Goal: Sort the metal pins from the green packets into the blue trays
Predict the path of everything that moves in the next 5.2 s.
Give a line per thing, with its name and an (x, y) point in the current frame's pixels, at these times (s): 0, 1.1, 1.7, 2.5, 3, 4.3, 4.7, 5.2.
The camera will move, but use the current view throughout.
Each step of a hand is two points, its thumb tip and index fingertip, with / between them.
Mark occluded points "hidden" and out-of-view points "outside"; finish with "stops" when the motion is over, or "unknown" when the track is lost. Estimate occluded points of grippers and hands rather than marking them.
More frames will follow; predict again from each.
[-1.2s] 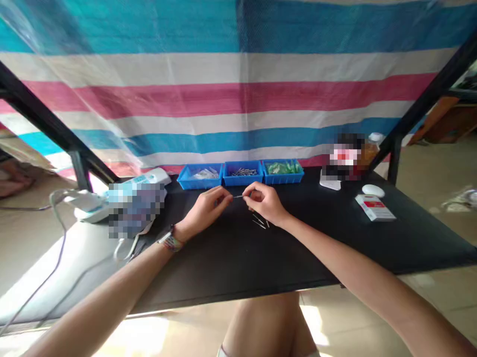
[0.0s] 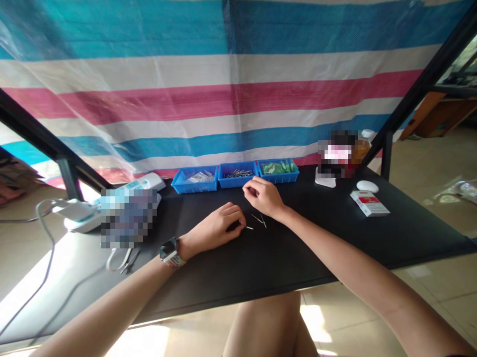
thin metal pin: (247, 227) (234, 197) (246, 170) hidden hidden hidden hidden hidden
thin metal pin: (257, 218) (257, 218) (257, 218) (246, 214) (238, 210) (235, 201) (235, 201) (253, 167)
left hand: (243, 225)/(245, 228) (229, 201)/(228, 204) (230, 201)/(227, 205) (231, 205)/(230, 210) (235, 212)/(237, 209) (229, 207)/(230, 207) stops
right hand: (246, 189)/(246, 195) (238, 197)/(240, 201) (252, 173)/(251, 174) (253, 219)/(252, 219) (237, 215)/(244, 203) (239, 199)/(241, 197) (239, 204)/(244, 199) (257, 171)/(260, 173)

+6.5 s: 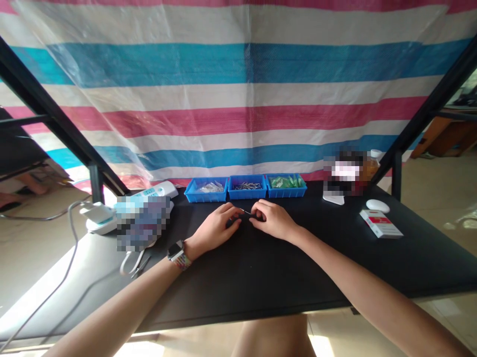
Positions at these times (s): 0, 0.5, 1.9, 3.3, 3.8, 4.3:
left hand: (240, 221)/(246, 215) (235, 217)/(246, 208) (239, 215)/(240, 223) (240, 216)/(239, 222) (239, 215)/(242, 213) (240, 216)/(241, 219)

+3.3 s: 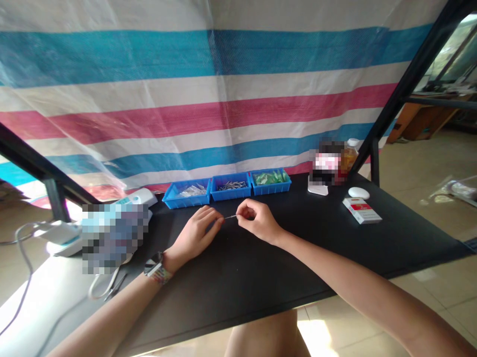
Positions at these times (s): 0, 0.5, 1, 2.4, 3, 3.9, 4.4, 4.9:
thin metal pin: (230, 217) (230, 216) (229, 217) (237, 185) hidden hidden hidden hidden
left hand: (222, 220)/(222, 226) (221, 220)/(224, 217) (222, 221)/(224, 224) (223, 224)/(217, 234) (219, 216)/(210, 228) (215, 217)/(210, 227) (201, 227)/(201, 231) (192, 211)/(193, 196)
right hand: (237, 219)/(239, 218) (235, 218)/(239, 217) (235, 221)/(237, 217) (241, 185)/(244, 194) (241, 215)/(246, 223) (242, 219)/(244, 226) (243, 222)/(248, 232) (243, 222)/(249, 232)

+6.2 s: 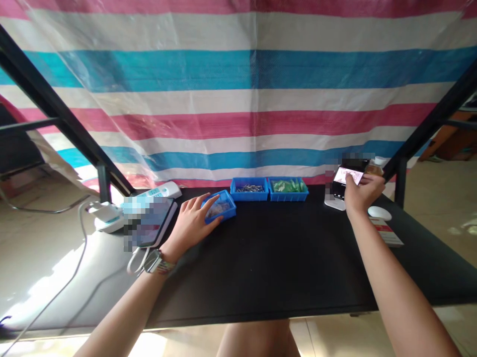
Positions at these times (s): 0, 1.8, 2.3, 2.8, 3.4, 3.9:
blue plastic tray: (218, 207) (232, 224) (270, 232) (287, 227) (283, 211) (258, 228)
bunch of clear plastic packets: (218, 208) (231, 226) (272, 234) (295, 230) (275, 246) (275, 246)
left hand: (221, 216)/(220, 195) (234, 237)/(233, 212) (276, 230)/(265, 216) (260, 241)/(254, 219) (264, 272)/(240, 247) (264, 243)/(247, 192)

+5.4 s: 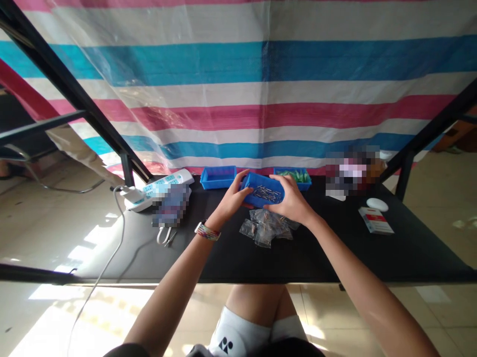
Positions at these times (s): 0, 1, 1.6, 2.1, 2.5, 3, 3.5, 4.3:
blue plastic tray: (263, 191) (314, 207) (286, 204) (283, 202) (288, 199) (296, 182) (278, 179) (257, 176)
pile of metal pins: (267, 193) (314, 209) (287, 208) (280, 213) stops
left hand: (252, 184)/(250, 170) (289, 244)/(293, 222) (282, 236)/(280, 234) (282, 235)/(283, 236) (287, 239)/(285, 229) (284, 227)/(281, 211) (264, 211)/(262, 206) (261, 215)/(261, 207)
right hand: (265, 205)/(269, 176) (328, 203)/(321, 198) (295, 204)/(287, 190) (290, 212)/(278, 196) (295, 210)/(283, 193) (304, 185)/(300, 171) unknown

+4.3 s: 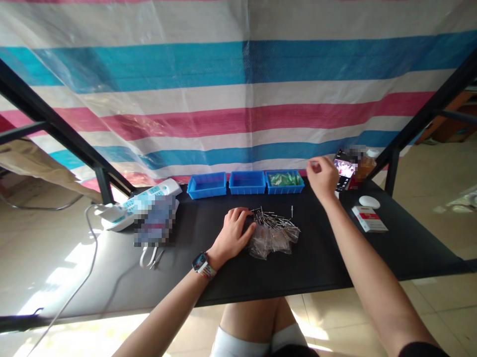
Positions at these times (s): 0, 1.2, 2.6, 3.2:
blue tray of green packets: (285, 181) (285, 181) (292, 190) (303, 196)
left hand: (255, 224)/(255, 216) (248, 215)/(249, 207) (240, 189)/(240, 186) (272, 260)/(282, 228)
right hand: (310, 164)/(307, 164) (305, 189)/(305, 187) (311, 192)/(311, 188) (318, 200)/(320, 192)

